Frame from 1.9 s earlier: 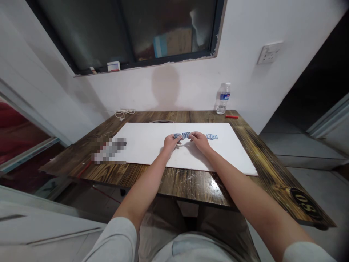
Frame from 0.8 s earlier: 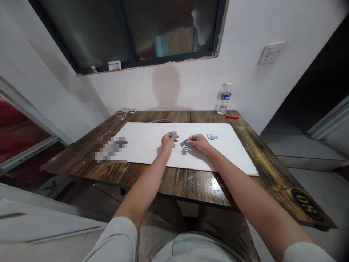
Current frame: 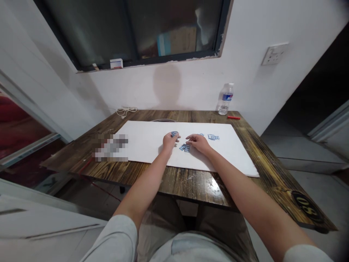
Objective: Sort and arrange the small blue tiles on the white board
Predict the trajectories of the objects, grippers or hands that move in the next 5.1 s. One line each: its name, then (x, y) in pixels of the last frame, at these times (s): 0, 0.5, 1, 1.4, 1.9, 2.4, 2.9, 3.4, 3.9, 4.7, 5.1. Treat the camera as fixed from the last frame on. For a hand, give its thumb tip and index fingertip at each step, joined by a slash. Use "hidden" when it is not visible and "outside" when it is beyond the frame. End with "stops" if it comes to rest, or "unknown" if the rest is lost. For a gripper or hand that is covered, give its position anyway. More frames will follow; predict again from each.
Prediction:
stack of small blue tiles: (175, 135) (177, 135) (182, 139) (184, 138) (181, 136) (184, 138) (180, 134) (178, 135) (182, 139) (186, 138) (186, 137)
small blue striped tile: hidden hidden hidden hidden hidden hidden (189, 137) (186, 147) stops
left hand: (179, 133)/(179, 135) (180, 134)/(181, 136) (187, 140)/(186, 144) (188, 141)/(186, 144) (186, 136)/(184, 139) (190, 141)/(187, 143) (186, 135)/(185, 138) (184, 134)/(182, 136) (187, 142)/(185, 143) (189, 139)/(190, 141) (189, 138)/(188, 140)
right hand: (186, 143)/(186, 140) (187, 140)/(186, 139) (187, 139)/(188, 140) (187, 137)/(190, 140) (190, 134)/(193, 136) (187, 137)/(190, 139) (190, 135)/(191, 137) (183, 148)/(186, 147) (186, 139)/(189, 139) (189, 137)/(190, 140) (189, 136)/(191, 139)

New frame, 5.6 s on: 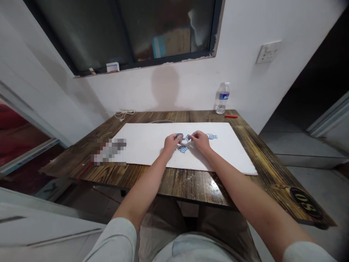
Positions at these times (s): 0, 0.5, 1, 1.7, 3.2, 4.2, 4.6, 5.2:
small blue striped tile: (188, 138) (184, 146) (184, 148) (184, 148) hidden hidden hidden hidden
right hand: (188, 135)/(192, 138) (184, 145)/(186, 145) (183, 141)/(186, 140) (185, 139)/(188, 141) (184, 139)/(185, 140) (181, 150)/(178, 149) (186, 144)/(180, 145) (185, 140)/(186, 140)

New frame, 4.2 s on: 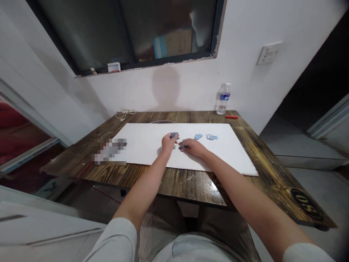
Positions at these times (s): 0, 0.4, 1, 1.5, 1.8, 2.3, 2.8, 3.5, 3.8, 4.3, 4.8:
stack of small blue tiles: (174, 135) (174, 135) (180, 140) (183, 138) (177, 136) (176, 136) (181, 139) (184, 137) (184, 136) (179, 135) (177, 135)
small blue striped tile: hidden hidden hidden hidden (187, 136) (181, 150) stops
small blue striped tile: hidden hidden hidden hidden hidden hidden hidden hidden hidden (189, 134) (184, 150)
left hand: (179, 134)/(178, 136) (179, 135)/(178, 136) (185, 141)/(183, 143) (185, 138)/(185, 141) (180, 135)/(181, 136) (180, 135)/(180, 137) (187, 139)/(185, 142) (189, 140)/(188, 138) (188, 140)/(188, 138) (183, 137)/(182, 136) (180, 136)/(179, 136)
right hand: (181, 150)/(178, 149) (187, 144)/(180, 145) (186, 140)/(186, 141) (187, 137)/(190, 140) (188, 136)/(191, 138) (183, 148)/(183, 148) (184, 143)/(188, 140) (187, 138)/(188, 139) (187, 137)/(189, 140) (188, 136)/(189, 136) (182, 146)/(184, 146)

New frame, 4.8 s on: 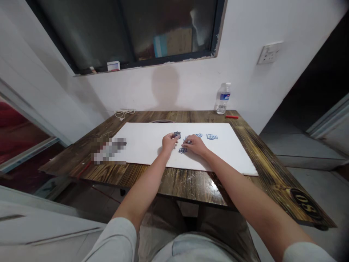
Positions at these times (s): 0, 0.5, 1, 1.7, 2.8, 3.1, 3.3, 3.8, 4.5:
stack of small blue tiles: (177, 135) (182, 138) (178, 134) (176, 134) (177, 134) (181, 138) stops
small blue striped tile: hidden hidden (188, 135) (183, 145) (181, 151) stops
left hand: (180, 136)/(179, 135) (186, 140)/(184, 141) (182, 136)/(182, 135) (180, 136)/(178, 136) (181, 136)/(179, 136) (186, 140)/(184, 141) (187, 142)/(186, 142) (187, 139)/(187, 138) (186, 139)/(186, 138)
right hand: (182, 145)/(184, 145) (186, 138)/(189, 140) (188, 135)/(191, 136) (182, 144)/(185, 146) (183, 143)/(184, 141) (185, 139)/(188, 138) stops

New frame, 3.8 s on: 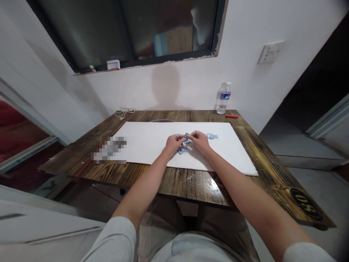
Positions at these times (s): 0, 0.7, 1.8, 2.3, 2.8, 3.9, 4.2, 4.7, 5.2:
left hand: (188, 138)/(187, 137) (186, 138)/(186, 137) (180, 135)/(178, 133) (180, 135)/(178, 133) (181, 136)/(179, 135) (185, 139)/(183, 136) (186, 139)/(184, 136) (185, 138)/(183, 139) (185, 136)/(183, 139)
right hand: (187, 135)/(190, 138) (186, 138)/(188, 139) (184, 143)/(184, 143) (182, 149)/(179, 146) (184, 142)/(182, 140) (188, 138)/(188, 135) (187, 138)/(188, 136) stops

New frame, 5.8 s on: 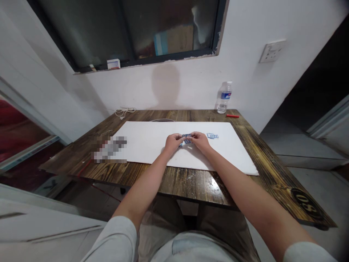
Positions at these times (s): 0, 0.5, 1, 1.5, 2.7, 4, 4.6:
stack of small blue tiles: (185, 136) (185, 136) (185, 136) (183, 150) hidden hidden hidden
left hand: (187, 138)/(184, 139) (188, 138)/(183, 142) (187, 137)/(182, 140) (178, 131)/(179, 137) stops
right hand: (186, 137)/(189, 138) (187, 137)/(190, 138) (187, 136)/(191, 139) (180, 154)/(185, 154) (180, 149)/(177, 147) (181, 144)/(181, 145) (179, 152)/(176, 152)

